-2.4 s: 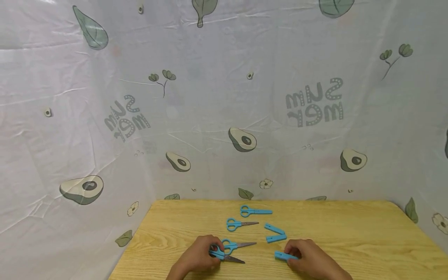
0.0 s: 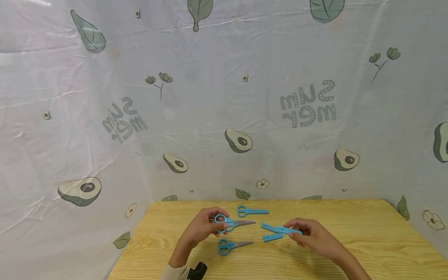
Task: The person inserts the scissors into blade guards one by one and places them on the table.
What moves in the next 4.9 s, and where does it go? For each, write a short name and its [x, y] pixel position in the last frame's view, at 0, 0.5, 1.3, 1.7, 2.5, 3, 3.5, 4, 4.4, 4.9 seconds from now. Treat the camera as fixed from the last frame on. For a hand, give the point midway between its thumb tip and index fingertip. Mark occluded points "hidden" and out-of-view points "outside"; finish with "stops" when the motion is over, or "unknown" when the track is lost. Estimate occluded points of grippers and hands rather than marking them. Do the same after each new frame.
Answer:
blue-handled scissors: [230, 223] [230, 220] [238, 222] [240, 223] [246, 226] stops
blue blade guard: [290, 232] [287, 228] [281, 225] [278, 226] [273, 228] [270, 229] stops
left hand: [233, 221] [233, 218] [241, 219] [243, 221] [248, 224] stops
right hand: [290, 229] [289, 226] [282, 224] [280, 225] [275, 227] [273, 228] stops

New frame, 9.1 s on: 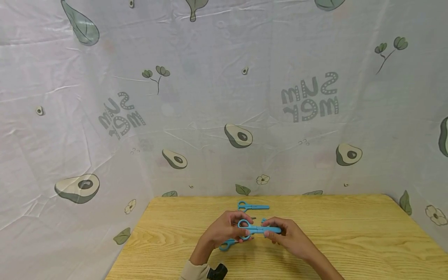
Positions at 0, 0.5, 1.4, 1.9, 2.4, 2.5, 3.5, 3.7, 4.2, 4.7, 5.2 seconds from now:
blue-handled scissors: [253, 229] [254, 231] [253, 236] [254, 239] [253, 243] [253, 244] [256, 250] [255, 252] [252, 254] stops
blue blade guard: [269, 230] [269, 231] [268, 238] [270, 240] [268, 243] [268, 244] [270, 251] [270, 253] [268, 255] stops
left hand: [256, 228] [256, 229] [254, 235] [254, 237] [252, 240] [251, 241] [254, 247] [253, 249] [251, 250] [250, 250] [247, 249]
right hand: [267, 228] [267, 230] [274, 237] [276, 239] [276, 243] [276, 244] [280, 252] [279, 253] [279, 256] [280, 255] [282, 253]

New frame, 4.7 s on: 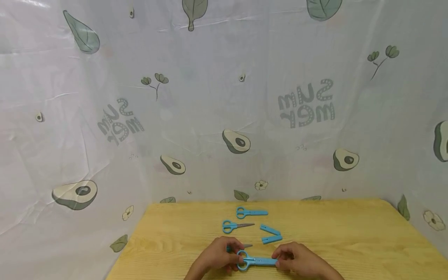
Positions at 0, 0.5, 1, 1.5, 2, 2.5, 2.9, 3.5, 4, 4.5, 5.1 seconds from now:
left hand: [248, 257] [246, 255] [245, 253] [243, 251] [238, 247] [225, 247] [224, 247] [227, 247] [231, 248] [234, 248] [233, 251]
right hand: [279, 261] [281, 259] [281, 258] [282, 255] [284, 252] [292, 253] [294, 253] [289, 250] [283, 242] [278, 237] [275, 241]

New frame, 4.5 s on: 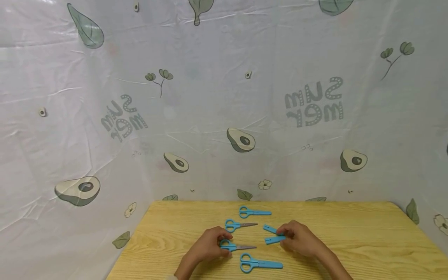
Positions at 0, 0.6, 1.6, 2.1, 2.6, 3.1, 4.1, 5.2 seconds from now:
blue-handled scissors: [234, 247] [234, 247] [232, 251] [232, 252] [228, 246] [227, 244] [217, 232] [224, 224]
blue blade guard: [276, 240] [276, 240] [280, 240] [280, 238] [283, 238] [283, 235] [302, 239] [300, 231]
left hand: [237, 248] [236, 251] [232, 252] [232, 254] [232, 247] [232, 242] [220, 229] [227, 221]
right hand: [282, 238] [279, 242] [282, 242] [282, 240] [284, 239] [284, 236] [304, 238] [302, 230]

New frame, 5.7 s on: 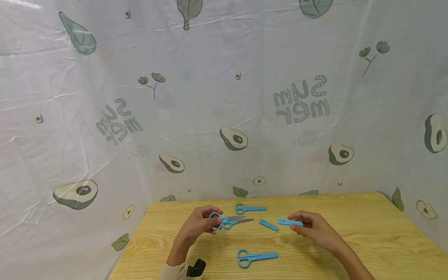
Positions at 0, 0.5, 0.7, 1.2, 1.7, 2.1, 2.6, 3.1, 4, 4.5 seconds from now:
blue-handled scissors: [225, 220] [230, 219] [231, 219] [234, 220] [237, 219] [239, 219] [240, 218] [239, 218] [244, 219] [244, 219]
blue blade guard: [290, 222] [284, 222] [283, 222] [280, 222] [278, 219] [277, 219] [276, 217] [276, 217] [271, 218] [271, 219]
left hand: [227, 217] [233, 215] [234, 215] [236, 216] [239, 216] [241, 216] [242, 215] [243, 215] [246, 215] [246, 215]
right hand: [293, 223] [287, 222] [286, 222] [283, 221] [280, 218] [279, 218] [279, 217] [278, 216] [273, 217] [273, 218]

